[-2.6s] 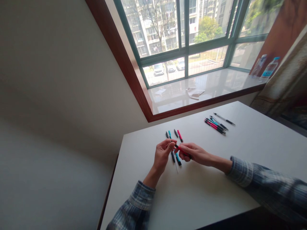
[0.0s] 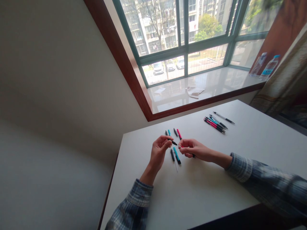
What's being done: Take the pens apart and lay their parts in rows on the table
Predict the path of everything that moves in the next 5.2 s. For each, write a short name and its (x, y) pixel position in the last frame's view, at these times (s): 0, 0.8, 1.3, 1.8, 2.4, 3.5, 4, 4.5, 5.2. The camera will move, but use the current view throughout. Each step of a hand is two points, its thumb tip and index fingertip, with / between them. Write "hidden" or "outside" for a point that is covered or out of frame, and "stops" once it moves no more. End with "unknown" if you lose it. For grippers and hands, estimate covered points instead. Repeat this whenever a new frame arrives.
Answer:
red pen barrel: (188, 153) (191, 144) (190, 145) (194, 140) (190, 144) (190, 146) (190, 145) (188, 149) (188, 148)
black pen grip tip: (174, 142) (176, 145) (179, 148) (185, 145) (183, 149) stops
thin white ink refill: hidden (184, 143) (183, 147) (188, 141) (184, 146) (183, 147) (180, 138) (180, 145) (176, 142)
left hand: (172, 141)/(172, 140) (177, 143)/(174, 135) (180, 146)/(178, 137) (172, 141)/(171, 136) (174, 142)/(175, 139) (174, 142)/(175, 139) (177, 143)/(177, 137) (179, 145)/(179, 143) (169, 138)/(170, 138)
right hand: (180, 151)/(180, 150) (181, 153)/(177, 141) (181, 157)/(178, 143) (188, 152)/(185, 141) (185, 156)/(182, 146) (184, 156)/(180, 148) (185, 140)/(179, 144) (182, 147)/(180, 152) (181, 145)/(179, 152)

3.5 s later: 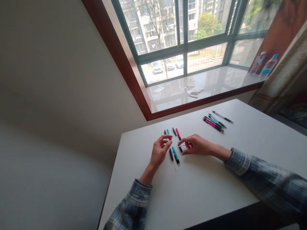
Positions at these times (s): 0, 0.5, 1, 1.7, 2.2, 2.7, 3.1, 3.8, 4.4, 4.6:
thin white ink refill: (182, 146) (178, 137) (178, 144) (174, 140) (173, 139) (178, 146) (182, 142) (184, 149) stops
left hand: (173, 140)/(173, 138) (176, 142)/(175, 136) (177, 143)/(177, 142) (167, 137)/(168, 137) (163, 135)/(162, 134) (177, 143)/(176, 142) (161, 134)/(161, 133) (165, 136)/(167, 136) stops
right hand: (182, 155)/(179, 146) (183, 139)/(178, 143) (180, 145)/(178, 151) (179, 144)/(177, 150) (179, 145)/(180, 150) (179, 151)/(180, 150) (185, 147)/(192, 149) (190, 155)/(193, 155) (190, 155)/(187, 156) (188, 153)/(186, 155)

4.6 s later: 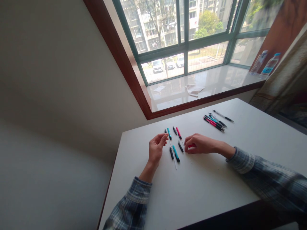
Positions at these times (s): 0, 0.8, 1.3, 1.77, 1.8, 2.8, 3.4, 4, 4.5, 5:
red pen barrel: (191, 145) (191, 142) (190, 143) (190, 143) (190, 143) (190, 140) (206, 130) (208, 131) stops
thin white ink refill: (184, 147) (186, 155) stops
left hand: (167, 135)/(169, 135) (173, 139)/(173, 135) (183, 148)/(178, 132) (183, 148)/(179, 133) (183, 148)/(179, 133) (177, 141)/(176, 133) (175, 143)/(176, 138) (175, 143)/(177, 139) stops
right hand: (188, 152)/(186, 154) (185, 146)/(184, 147) (181, 150)/(180, 147) (181, 151)/(180, 147) (181, 151)/(181, 147) (184, 147)/(183, 142) (203, 139)/(200, 134) (205, 139)/(203, 135) (208, 139)/(205, 136) (207, 141)/(204, 137)

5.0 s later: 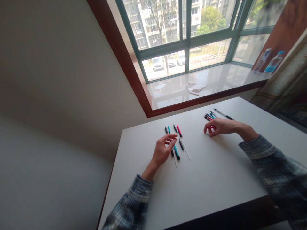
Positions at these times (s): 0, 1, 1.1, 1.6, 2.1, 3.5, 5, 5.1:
red pen barrel: (211, 128) (194, 136) (194, 135) (192, 136) (193, 134) (184, 132) (190, 119) (190, 119)
left hand: (177, 140)/(179, 137) (177, 139)/(181, 137) (177, 140)/(182, 139) (178, 141)/(182, 141) (177, 144)/(182, 143) (179, 136)/(178, 135) (174, 135)/(172, 134) (174, 135)/(172, 135)
right hand: (209, 137)/(206, 134) (189, 143)/(187, 139) (188, 143)/(186, 139) (186, 144)/(183, 141) (185, 140)/(184, 137) (187, 133)/(186, 131) (195, 122)/(190, 117) (195, 122)/(191, 117)

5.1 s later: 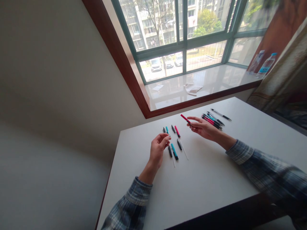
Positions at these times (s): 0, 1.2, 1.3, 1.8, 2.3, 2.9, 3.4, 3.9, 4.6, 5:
red pen barrel: (187, 120) (193, 143) (194, 143) (196, 137) (194, 134) (190, 141) (191, 146) (188, 150) stops
left hand: (170, 137)/(169, 136) (172, 137)/(171, 136) (173, 137)/(172, 136) (173, 138)/(172, 137) (173, 137)/(172, 137) (173, 137)/(172, 136) (174, 138)/(172, 137) (174, 137)/(173, 137) (179, 139)/(178, 140) (182, 142)/(181, 143)
right hand: (191, 123)/(187, 118) (186, 137)/(188, 137) (186, 138)/(188, 138) (193, 131)/(192, 132) (191, 136)/(190, 135) (187, 136)/(186, 135) (189, 142)/(186, 141) (187, 147)/(185, 146) (183, 141)/(181, 140) (182, 142)/(181, 142)

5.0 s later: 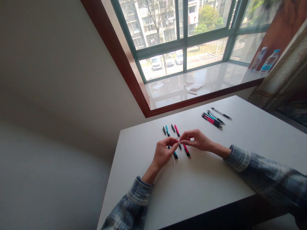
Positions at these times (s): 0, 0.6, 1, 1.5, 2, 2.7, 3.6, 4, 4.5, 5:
teal pen with black grip: (212, 118) (212, 118) (212, 118) (212, 118) (212, 118) hidden (206, 118) (207, 115) (184, 131) (179, 131)
left hand: (181, 143)/(180, 143) (178, 140)/(179, 140) (178, 141)/(180, 141) (177, 142)/(180, 142) (176, 141)/(179, 141) (167, 139)/(170, 136) (165, 141)/(169, 138) (164, 141)/(169, 138) (170, 141)/(171, 140) (169, 139)/(168, 139)
right hand: (181, 143)/(180, 143) (184, 140)/(185, 141) (184, 140)/(185, 141) (183, 141)/(184, 141) (183, 139)/(184, 140) (199, 118)/(199, 119) (206, 116)/(204, 114) (204, 117)/(203, 111) (186, 127)/(186, 125) (185, 128)/(185, 126)

